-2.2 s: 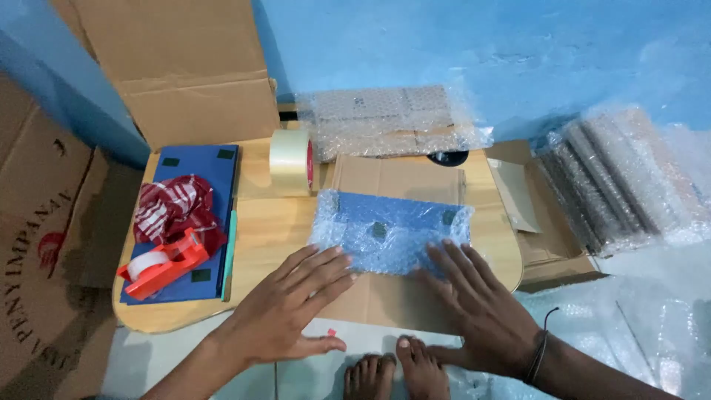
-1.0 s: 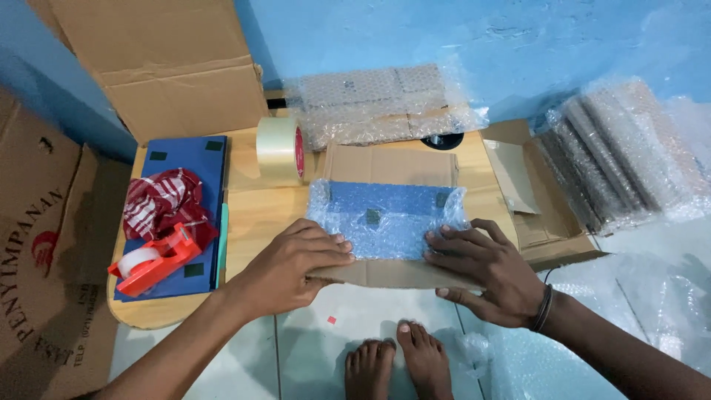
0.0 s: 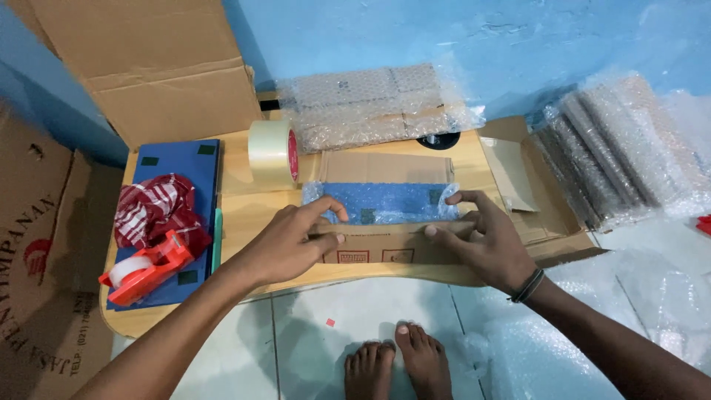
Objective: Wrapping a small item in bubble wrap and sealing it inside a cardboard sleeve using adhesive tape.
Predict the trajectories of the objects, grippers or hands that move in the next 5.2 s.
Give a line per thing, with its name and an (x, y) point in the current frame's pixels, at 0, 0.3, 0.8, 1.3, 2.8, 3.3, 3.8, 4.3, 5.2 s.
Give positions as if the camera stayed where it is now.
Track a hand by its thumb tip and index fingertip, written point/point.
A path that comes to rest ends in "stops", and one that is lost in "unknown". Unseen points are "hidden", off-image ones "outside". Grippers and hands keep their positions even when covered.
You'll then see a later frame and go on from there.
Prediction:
blue flat item in bubble wrap: (388, 207) (388, 207) (388, 207) (366, 192) (395, 217) (398, 216) (414, 217) (422, 221) (432, 225)
cardboard sleeve sheet with red print: (388, 236) (387, 227) (383, 224) (377, 223) (385, 164) (394, 272) (390, 267) (382, 254) (382, 246)
left hand: (329, 242)/(343, 225) (344, 236)/(346, 222) (352, 271)/(344, 217) (346, 262)/(344, 221) (342, 262)/(344, 255) (334, 308)/(338, 296) (327, 295)/(334, 281) (332, 300)/(340, 283) (337, 315)/(351, 300)
right hand: (432, 234)/(447, 203) (430, 228)/(444, 204) (422, 221)/(430, 180) (383, 222)/(398, 175) (415, 223)/(417, 182) (421, 219)/(430, 183) (436, 222)/(461, 195) (436, 222)/(474, 206) (446, 229)/(481, 191)

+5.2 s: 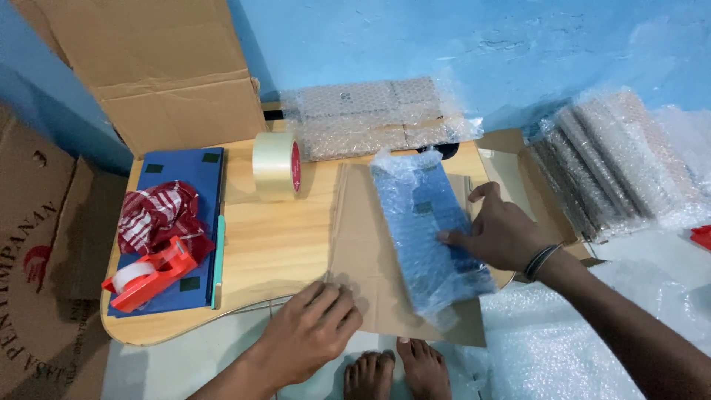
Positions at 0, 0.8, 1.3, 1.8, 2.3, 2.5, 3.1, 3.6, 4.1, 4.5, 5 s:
blue flat item in bubble wrap: (429, 233) (416, 238) (399, 252) (389, 254) (401, 235) (399, 230) (411, 239) (414, 244) (414, 245) (416, 248) (413, 242)
cardboard sleeve sheet with red print: (380, 256) (364, 276) (346, 273) (340, 266) (383, 260) (391, 260) (395, 257) (391, 252) (390, 256) (395, 259) (396, 264)
left hand: (336, 324)/(350, 309) (294, 245)/(297, 240) (292, 271)/(305, 244) (309, 279)/(301, 217) (378, 265)/(368, 231) (388, 263)/(375, 229) (393, 260)/(376, 230) (390, 259)/(377, 225) (384, 255)/(374, 222) (387, 261)/(378, 230) (394, 271)/(377, 239)
right hand: (443, 239)/(476, 202) (444, 236)/(454, 213) (413, 249)/(440, 233) (408, 260)/(382, 220) (400, 257)/(386, 229) (401, 261)/(387, 235) (414, 232)/(456, 217) (411, 254)/(432, 223) (416, 264)/(435, 231) (437, 231)/(447, 212) (415, 237)/(461, 222)

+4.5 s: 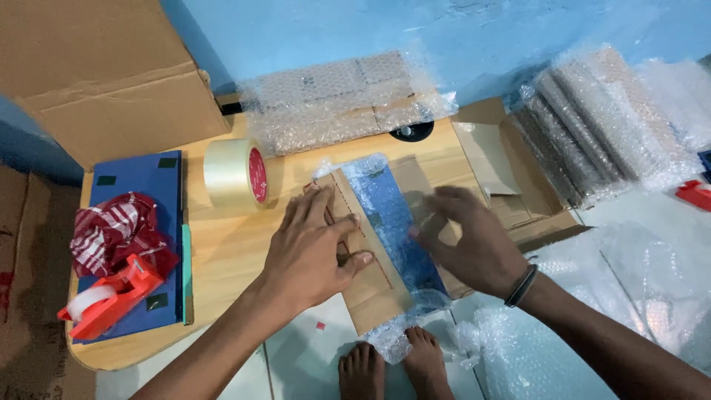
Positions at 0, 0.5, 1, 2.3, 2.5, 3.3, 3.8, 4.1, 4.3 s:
blue flat item in bubble wrap: (396, 240) (393, 233) (386, 212) (392, 216) (395, 216) (391, 213) (393, 213) (393, 214) (385, 221)
cardboard sleeve sheet with red print: (374, 253) (377, 258) (390, 254) (393, 246) (391, 246) (385, 241) stops
left hand: (366, 257)/(355, 223) (374, 268)/(355, 234) (358, 253)/(354, 245) (375, 232)/(384, 233) (376, 237)/(383, 198) (371, 248)/(386, 155) (373, 247)/(385, 159) (373, 245)/(377, 172) (363, 233)/(360, 203)
right hand: (415, 222)/(426, 198) (394, 228)/(442, 206) (383, 222)/(422, 174) (400, 246)/(413, 217) (402, 242)/(414, 208) (395, 245)/(433, 171) (392, 245)/(431, 176) (397, 240)/(422, 190) (399, 243)/(412, 215)

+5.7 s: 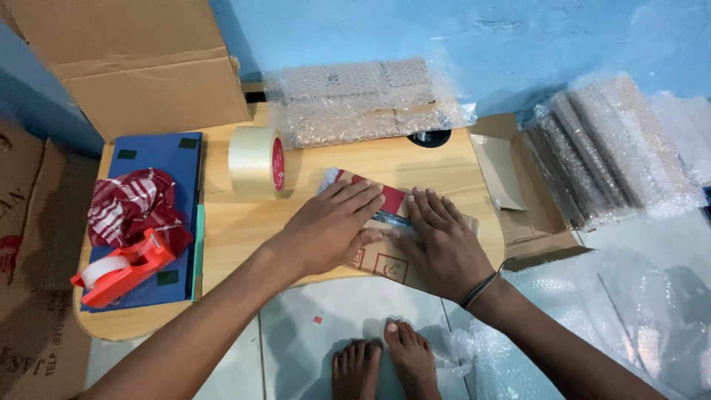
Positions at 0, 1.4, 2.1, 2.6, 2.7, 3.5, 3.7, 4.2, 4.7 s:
blue flat item in bubble wrap: (390, 221) (379, 215) (373, 215) (372, 214) (373, 214) (373, 215) (374, 216) (378, 215) (380, 212)
left hand: (379, 234)/(382, 198) (348, 288)/(350, 204) (350, 286)/(347, 207) (365, 281)/(347, 200) (368, 271)/(346, 197) (365, 270)/(345, 206) (366, 275)/(346, 207) (370, 244)/(353, 200) (374, 246)/(354, 196)
right hand: (397, 237)/(408, 199) (402, 223)/(395, 192) (379, 282)/(391, 190) (378, 283)/(387, 193) (379, 282)/(386, 192) (374, 272)/(386, 193) (372, 272)/(386, 193) (373, 266)/(389, 197) (370, 267)/(391, 191)

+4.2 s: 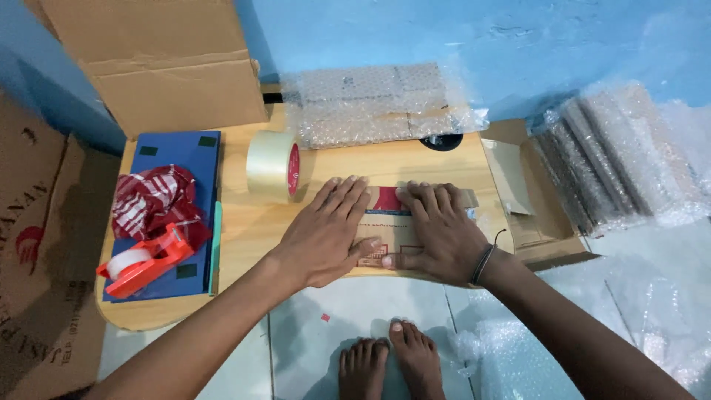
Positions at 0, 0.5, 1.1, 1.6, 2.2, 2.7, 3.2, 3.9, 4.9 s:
blue flat item in bubble wrap: (389, 212) (391, 210) (387, 221) (387, 225) stops
cardboard sleeve sheet with red print: (390, 226) (392, 225) (397, 236) (396, 239) stops
left hand: (382, 241)/(365, 197) (385, 242)/(366, 193) (352, 271)/(363, 272) (354, 270)/(358, 277) (356, 267)/(359, 276) (370, 274)/(359, 286) (374, 271)/(377, 275) (371, 272)/(360, 289) (356, 266)/(353, 273)
right hand: (383, 262)/(399, 195) (380, 263)/(402, 189) (380, 275)/(403, 203) (377, 278)/(405, 207) (376, 280)/(405, 207) (377, 279)/(406, 206) (375, 280)/(406, 208) (376, 284)/(405, 206) (396, 259)/(405, 209)

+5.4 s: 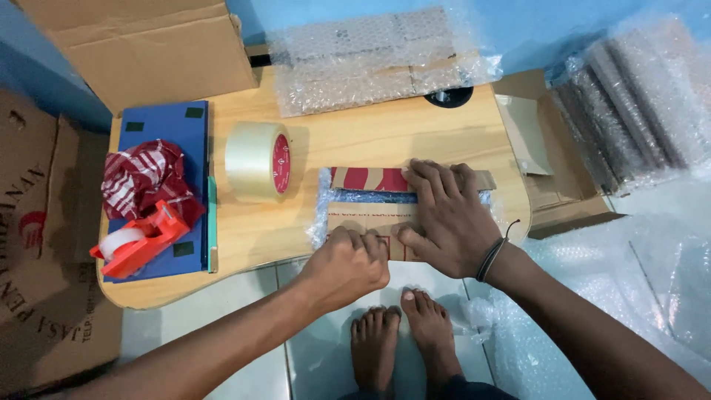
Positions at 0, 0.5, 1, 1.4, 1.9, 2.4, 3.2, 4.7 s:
blue flat item in bubble wrap: (390, 198) (391, 197) (393, 198) (392, 197) (391, 197) (390, 196) (394, 197) (423, 194)
cardboard sleeve sheet with red print: (402, 214) (403, 214) (404, 214) (403, 214) (403, 214) (402, 213) (396, 211) (418, 210)
left hand: (360, 240)/(358, 253) (361, 244)/(356, 257) (363, 244)/(359, 261) (365, 240)/(360, 255) (367, 253)/(359, 268) (351, 250)/(344, 261) (379, 213)/(373, 170) (399, 217)/(392, 188)
right hand: (401, 229)/(411, 178) (399, 229)/(411, 176) (399, 230)/(412, 178) (398, 228)/(410, 176) (396, 227)/(410, 175) (396, 227)/(410, 176) (399, 224)/(407, 174) (456, 216)/(449, 175)

